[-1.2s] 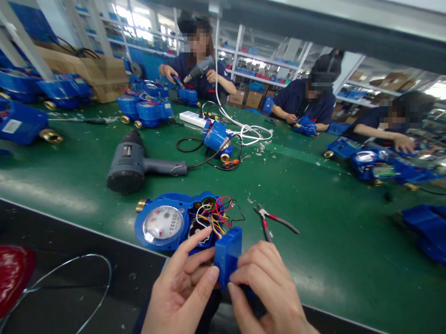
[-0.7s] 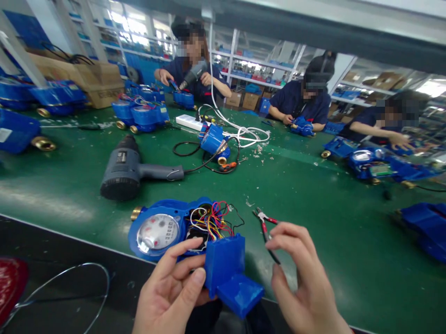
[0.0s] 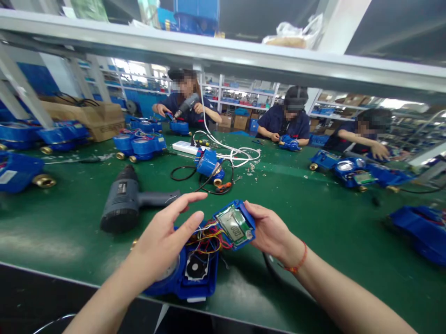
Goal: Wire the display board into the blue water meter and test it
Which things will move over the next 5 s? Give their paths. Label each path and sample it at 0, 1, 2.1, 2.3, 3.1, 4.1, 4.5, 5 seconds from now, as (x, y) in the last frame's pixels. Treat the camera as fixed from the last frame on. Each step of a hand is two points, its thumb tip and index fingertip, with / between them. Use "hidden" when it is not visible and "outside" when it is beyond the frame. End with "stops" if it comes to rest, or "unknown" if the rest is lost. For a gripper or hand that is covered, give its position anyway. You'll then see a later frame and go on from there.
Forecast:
LCD display board in blue housing: (236, 225) (228, 209) (240, 228) (239, 259) (197, 315) (201, 307) (200, 312) (192, 309)
blue water meter body with dial: (180, 267) (180, 267) (187, 263) (192, 243) (180, 241) stops
left hand: (205, 212)/(206, 198) (215, 208)/(212, 213) (200, 236)/(200, 218) (202, 226)/(201, 210) (175, 283)/(184, 281) (210, 279)/(210, 262) (198, 283)/(199, 270) (181, 286)/(188, 278)
right hand: (240, 202)/(240, 209) (232, 188)/(229, 195) (254, 215)/(245, 217) (256, 268)/(255, 260) outside/(187, 315) (223, 261)/(216, 253) (206, 269)/(209, 272) (215, 276)/(211, 268)

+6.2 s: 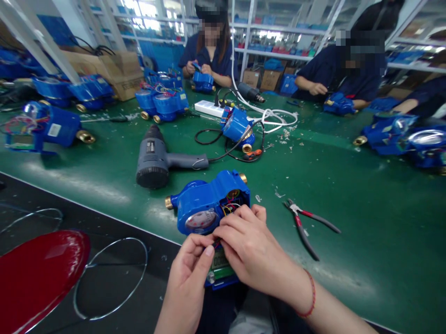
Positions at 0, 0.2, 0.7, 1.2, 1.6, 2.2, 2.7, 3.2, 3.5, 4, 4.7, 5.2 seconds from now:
LCD display board in blue housing: (222, 267) (221, 266) (229, 270) (227, 272) (222, 272) (223, 274) (223, 268) (222, 270) (219, 275) (221, 276) (220, 270) (220, 266)
left hand: (217, 243)/(213, 247) (216, 241)/(213, 246) (220, 243)/(222, 246) (217, 242)/(218, 245) (216, 243)/(217, 251) (216, 246)/(218, 254) (210, 243)/(211, 249) (211, 244)/(214, 247) (212, 244)/(215, 252) (216, 246)/(218, 256) (209, 245)/(214, 252) (209, 241)/(210, 249)
right hand: (223, 239)/(216, 241) (222, 238)/(218, 242) (228, 230)/(226, 240) (227, 233)/(225, 236) (227, 246)/(223, 248) (226, 243)/(225, 254) (273, 225)/(268, 240) (224, 241)/(218, 242) (217, 251)/(220, 256) (226, 235)/(225, 245) (219, 236)/(216, 245) (224, 227)/(221, 231)

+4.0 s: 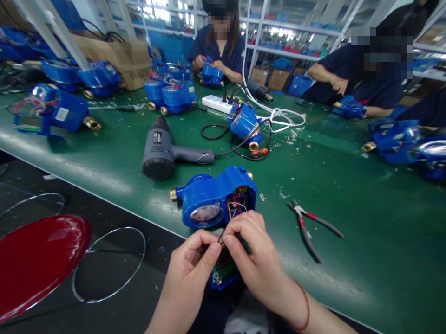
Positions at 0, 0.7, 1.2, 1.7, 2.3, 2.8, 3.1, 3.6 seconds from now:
LCD display board in blue housing: (224, 270) (223, 263) (224, 260) (226, 260) (235, 266) (238, 268) (229, 267) (224, 262)
left hand: (220, 240)/(222, 250) (214, 239)/(218, 246) (214, 234)/(214, 242) (213, 237)/(211, 237) (216, 235)/(216, 232) (222, 279)/(223, 244) (233, 287)/(224, 240) (214, 278)/(215, 240)
right hand: (231, 230)/(230, 240) (224, 231)/(221, 239) (230, 221)/(227, 225) (272, 208)/(266, 221) (244, 238)/(239, 235) (253, 238)/(247, 236) (247, 243)/(236, 227) (248, 244)/(245, 221)

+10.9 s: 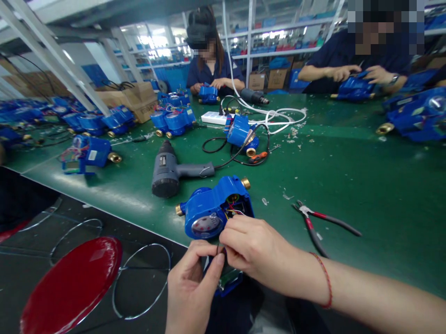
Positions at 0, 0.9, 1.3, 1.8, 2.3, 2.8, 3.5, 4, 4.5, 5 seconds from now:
LCD display board in blue housing: (229, 278) (235, 265) (230, 263) (228, 270) (210, 270) (208, 267) (211, 248) (214, 260) (214, 273) (211, 272)
left hand: (223, 252)/(221, 254) (218, 236)/(212, 240) (216, 250)/(209, 237) (236, 284)/(208, 242) (187, 283)/(198, 263) (196, 286)/(199, 249) (211, 256)/(205, 233) (213, 273)/(211, 248) (217, 292)/(213, 248) (206, 294)/(209, 269)

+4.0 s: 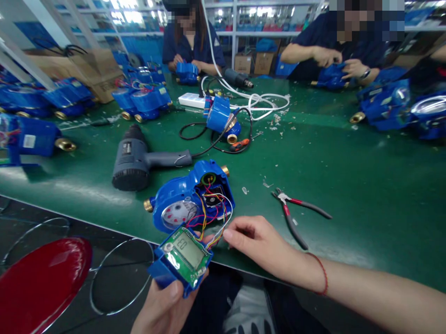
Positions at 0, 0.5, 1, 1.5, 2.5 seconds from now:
LCD display board in blue housing: (183, 259) (184, 273) (182, 271) (185, 270) (188, 266)
left hand: (180, 275)/(181, 246) (184, 296)/(184, 245) (174, 296)/(179, 268) (188, 291)/(186, 260) (184, 280)/(192, 253)
right hand: (221, 231)/(232, 248) (218, 245)/(223, 237) (215, 243)/(223, 243) (214, 240)/(218, 239) (220, 232)/(222, 235)

